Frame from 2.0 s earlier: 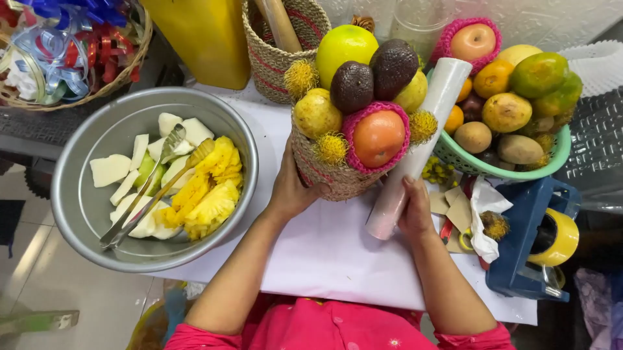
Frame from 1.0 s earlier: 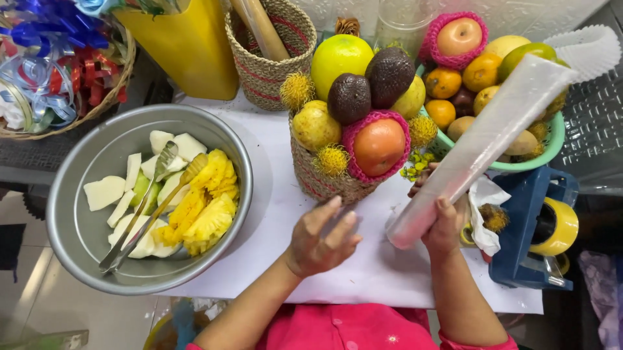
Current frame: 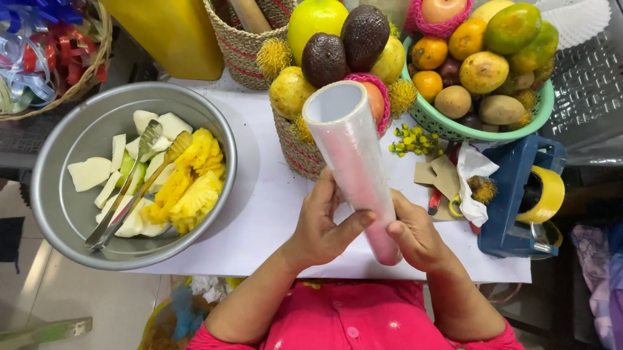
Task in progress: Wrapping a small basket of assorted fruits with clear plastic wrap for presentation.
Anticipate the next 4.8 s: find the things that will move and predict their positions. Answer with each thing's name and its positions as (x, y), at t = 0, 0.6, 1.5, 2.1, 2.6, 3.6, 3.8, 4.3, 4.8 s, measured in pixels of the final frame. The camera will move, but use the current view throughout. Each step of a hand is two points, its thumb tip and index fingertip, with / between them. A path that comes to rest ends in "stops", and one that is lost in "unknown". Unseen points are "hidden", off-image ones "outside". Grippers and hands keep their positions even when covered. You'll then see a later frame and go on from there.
roll of clear plastic wrap: (358, 173) (313, 163) (268, 163) (250, 178) (259, 179) (295, 209) (312, 215) (348, 215) (340, 232)
left hand: (367, 216)/(350, 164) (336, 202)/(311, 149) (259, 177)/(232, 139) (276, 201)/(222, 148) (278, 198)/(226, 165) (267, 218)/(266, 172) (292, 220)/(245, 182) (324, 263)/(322, 266) (341, 228)/(350, 219)
right hand: (392, 219)/(369, 196) (372, 226)/(367, 183) (399, 217)/(393, 187) (389, 199)/(388, 199) (387, 212)/(380, 206) (387, 239)/(377, 241) (404, 235)/(397, 237) (423, 231)/(416, 230) (395, 227)/(387, 232)

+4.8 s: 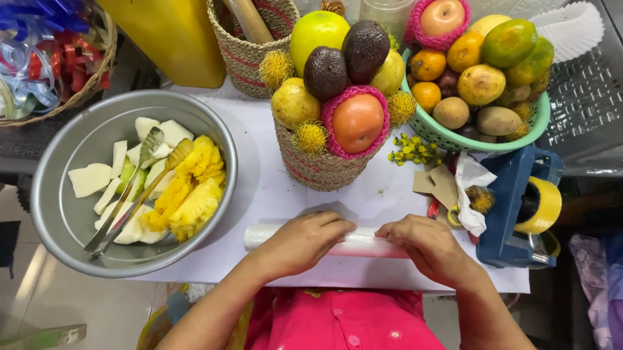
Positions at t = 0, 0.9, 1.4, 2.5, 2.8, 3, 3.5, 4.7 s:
roll of clear plastic wrap: (341, 241) (340, 246) (342, 260) (346, 276) (344, 278) (346, 278) (343, 253) (349, 226)
left hand: (342, 237)/(351, 228) (343, 243)/(338, 244) (325, 251)/(317, 248) (323, 269)/(318, 270) (327, 282)/(327, 268) (331, 284)/(336, 270) (345, 260)/(326, 263) (300, 250)/(284, 223)
right hand: (395, 237)/(387, 242) (368, 245)/(367, 242) (373, 249)/(374, 247) (374, 263)/(375, 264) (364, 271)/(367, 267) (362, 272)/(363, 272) (348, 260)/(354, 253) (328, 236)/(336, 234)

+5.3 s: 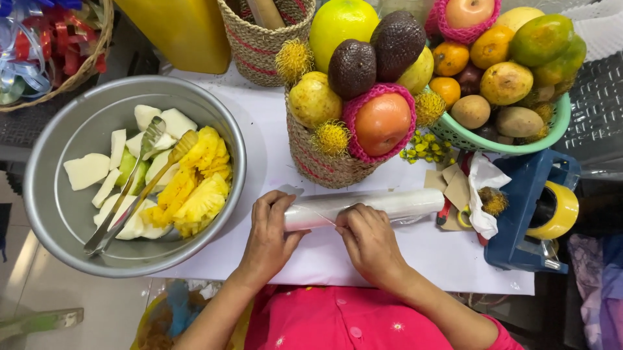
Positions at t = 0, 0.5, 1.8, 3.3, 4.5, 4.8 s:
roll of clear plastic wrap: (362, 207) (364, 208) (361, 207) (357, 215) (384, 232) (401, 234)
left hand: (306, 229)/(293, 197) (313, 234)/(298, 198) (305, 229)/(293, 193) (277, 230)/(288, 216) (278, 242)/(292, 210) (290, 236)/(302, 205)
right hand: (341, 228)/(342, 229) (329, 236)/(327, 234) (302, 242)/(306, 244) (428, 198)/(420, 198) (498, 202)/(484, 198) (510, 203)/(495, 199)

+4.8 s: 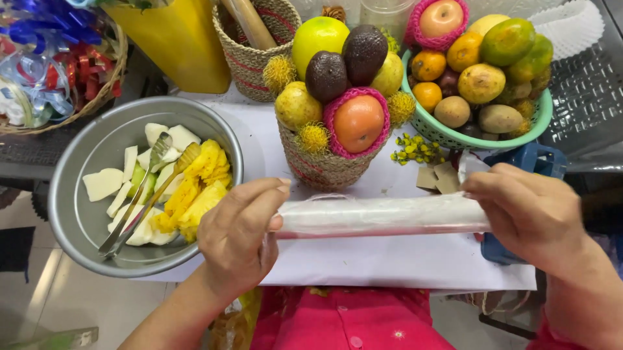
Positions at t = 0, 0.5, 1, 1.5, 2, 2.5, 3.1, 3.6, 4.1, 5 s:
roll of clear plastic wrap: (378, 217) (382, 210) (346, 225) (344, 233) (339, 236) (335, 248) (336, 251) (337, 256) (341, 273) (356, 276)
left hand: (272, 216)/(284, 190) (259, 201)/(274, 174) (276, 222)/(295, 226) (308, 244)/(325, 230) (334, 277)/(344, 277) (341, 282)/(343, 285) (343, 288)/(340, 292) (340, 268)/(341, 273) (345, 282)/(349, 283) (359, 281)/(355, 267)
right hand: (482, 188)/(469, 185) (508, 179)/(495, 174) (419, 223)/(414, 221) (424, 250)/(408, 246) (397, 243)/(384, 240) (339, 244)/(324, 238) (337, 252)/(314, 240) (338, 249)/(315, 245) (347, 270)/(317, 267) (345, 274)/(323, 276)

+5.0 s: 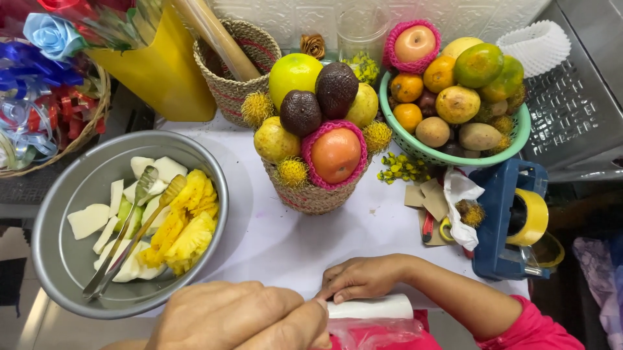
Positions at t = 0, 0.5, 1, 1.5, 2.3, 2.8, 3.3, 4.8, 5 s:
roll of clear plastic wrap: (341, 309) (322, 308) (309, 300) (307, 302) (307, 286) (311, 276) (311, 270) (309, 261) (308, 262)
left hand: (329, 331)/(326, 315) (311, 271)/(324, 253) (315, 261)/(324, 246) (326, 225)/(310, 232) (308, 188)/(299, 194) (299, 168)/(293, 178) (297, 162)/(294, 172) (281, 141)/(280, 160) (285, 143)/(281, 158)
right hand: (336, 302)/(315, 303) (346, 280)/(321, 274) (373, 251)/(331, 242) (386, 265)/(385, 223) (409, 250)/(414, 245) (461, 183)/(454, 188) (441, 173)/(451, 173) (415, 161)/(424, 158) (432, 153)/(433, 154)

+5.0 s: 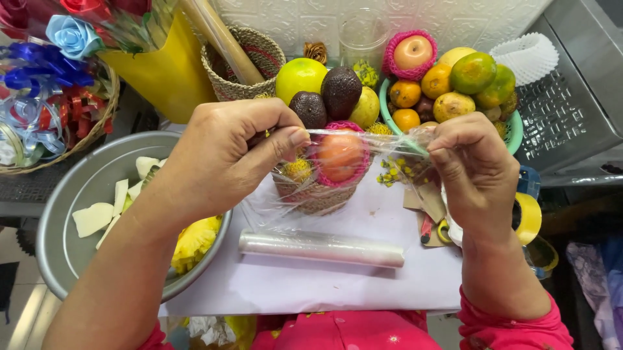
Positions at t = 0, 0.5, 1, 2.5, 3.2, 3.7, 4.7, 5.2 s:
roll of clear plastic wrap: (321, 248) (319, 248) (321, 249) (325, 224) (326, 220) (325, 223) stops
left hand: (303, 134)/(298, 148) (299, 125)/(294, 147) (297, 115)/(292, 131) (275, 75)/(278, 72) (284, 81)/(276, 92) (285, 83)/(277, 92) (282, 78)/(285, 79) (292, 78)/(298, 80)
right hand: (437, 147)/(438, 148) (439, 147)/(443, 128) (406, 107)/(409, 108) (446, 32)/(441, 37) (437, 76)/(438, 63) (447, 62)/(448, 43) (447, 80)/(426, 54) (360, 85)/(349, 68)

